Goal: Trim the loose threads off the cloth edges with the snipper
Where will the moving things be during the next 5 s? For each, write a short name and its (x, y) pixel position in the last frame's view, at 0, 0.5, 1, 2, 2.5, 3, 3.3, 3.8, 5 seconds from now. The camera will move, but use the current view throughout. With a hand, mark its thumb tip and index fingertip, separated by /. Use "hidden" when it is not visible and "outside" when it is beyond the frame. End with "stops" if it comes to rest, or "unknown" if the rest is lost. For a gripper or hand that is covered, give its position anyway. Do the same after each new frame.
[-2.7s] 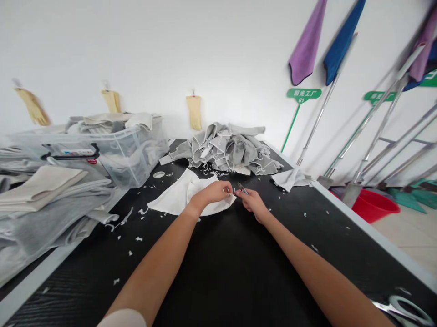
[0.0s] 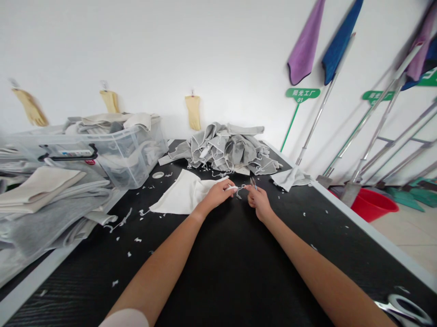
blue thread snipper: (254, 185) (244, 191) (245, 188) hidden hidden hidden (239, 195) stops
left hand: (236, 189)/(235, 189) (234, 189)/(232, 195) (233, 190)/(233, 192) (233, 191)/(233, 195) (232, 189)/(234, 192) (229, 187)/(230, 193) (230, 186)/(227, 192) (230, 185)/(226, 193) (232, 190)/(228, 198)
right hand: (246, 186)/(247, 189) (238, 192)/(237, 187) (239, 190)/(240, 193) unknown

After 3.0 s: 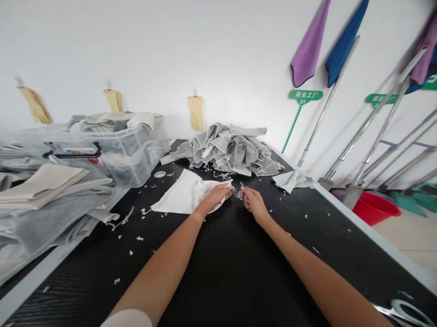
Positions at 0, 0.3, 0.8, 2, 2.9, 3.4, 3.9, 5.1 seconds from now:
blue thread snipper: hidden (241, 196) (240, 198) (239, 198) (240, 197) (249, 192) (253, 195) hidden

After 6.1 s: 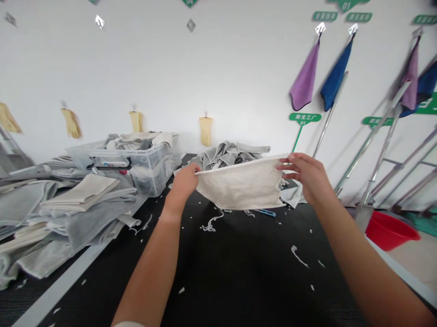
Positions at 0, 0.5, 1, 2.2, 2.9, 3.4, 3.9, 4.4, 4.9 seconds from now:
white cloth: (240, 183) (241, 193) (256, 202) (232, 168) (222, 170) (227, 181) (227, 235) (227, 252) (228, 250)
left hand: (195, 176)/(201, 172) (195, 166)/(201, 169) (188, 169)/(191, 175) (162, 122)/(162, 128) (156, 130)/(157, 133) (174, 147)/(172, 150) (165, 243)/(168, 247) (187, 219)/(182, 222) (188, 213)/(187, 215)
right hand: (287, 157)/(288, 158) (322, 152)/(326, 150) (323, 166)/(319, 160) (306, 125)/(305, 127) (293, 131)/(295, 134) (286, 146)/(290, 149) (305, 258)/(304, 267) (266, 229)/(271, 233) (265, 224)/(267, 225)

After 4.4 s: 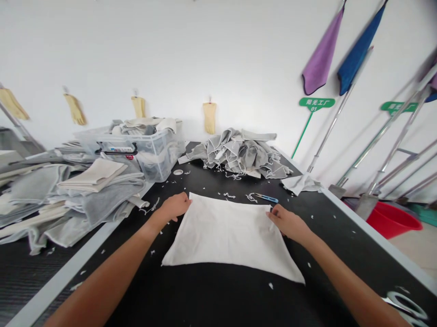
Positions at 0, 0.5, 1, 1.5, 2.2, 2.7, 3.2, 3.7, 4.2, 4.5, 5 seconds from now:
white cloth: (231, 233) (232, 231) (234, 221) (226, 201) (228, 197) (236, 194) (246, 200) (253, 193) (254, 197) (254, 198) (249, 206)
left hand: (193, 202)/(188, 205) (193, 197)/(192, 199) (196, 179)/(196, 180) (180, 160)/(181, 162) (171, 153)/(173, 154) (174, 155)/(174, 156) (181, 159)/(182, 158) (182, 158)/(184, 154) (182, 155)/(187, 157) (185, 159)/(189, 159) (191, 167)/(190, 169)
right hand: (269, 213)/(273, 217) (268, 209)/(269, 210) (272, 193)/(268, 193) (285, 176)/(286, 181) (294, 168)/(290, 169) (307, 168)/(304, 165) (311, 163)/(312, 163) (325, 161)/(331, 162) (323, 162)/(323, 165) (319, 163)/(320, 167) (308, 171)/(307, 175)

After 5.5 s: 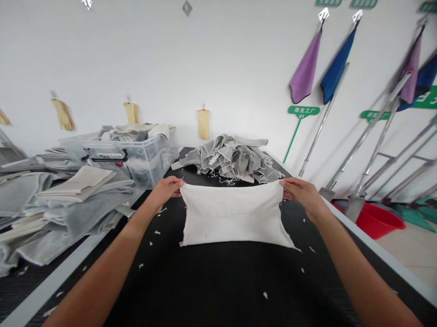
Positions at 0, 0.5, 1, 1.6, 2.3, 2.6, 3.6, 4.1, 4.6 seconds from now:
white cloth: (233, 213) (230, 218) (232, 220) (229, 230) (231, 230) (231, 230) (232, 228) (231, 227) (237, 226)
left hand: (187, 182)/(185, 184) (190, 191)/(190, 191) (188, 193)/(189, 193) (170, 236)/(176, 239) (194, 222)/(199, 217) (193, 222)/(195, 221) (194, 221)/(194, 224) (185, 221)/(191, 217) (204, 243)/(204, 234)
right hand: (279, 183)/(281, 183) (269, 190)/(271, 192) (280, 201)/(279, 200) (295, 238)/(290, 235) (265, 219)/(266, 216) (269, 220)/(273, 221) (264, 211)/(268, 209) (267, 211)/(270, 206) unknown

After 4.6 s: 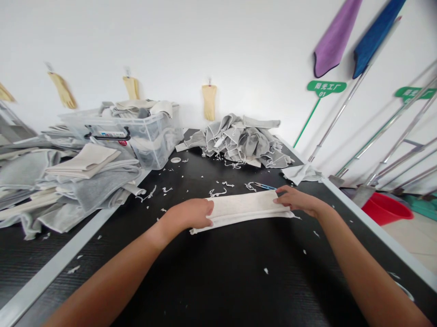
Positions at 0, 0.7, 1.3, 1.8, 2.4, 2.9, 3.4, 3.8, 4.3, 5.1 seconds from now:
white cloth: (242, 208) (255, 212) (257, 213) (250, 214) (226, 216) (226, 217) (230, 218) (234, 217) (235, 215) (221, 218)
left hand: (208, 222)/(209, 214) (223, 223)/(224, 221) (229, 221)/(225, 225) (225, 206)/(221, 213) (226, 208)/(221, 209) (228, 210)/(224, 213) (227, 211)/(226, 211) (227, 209)/(222, 211) (228, 212)/(225, 215) (213, 211)/(212, 208)

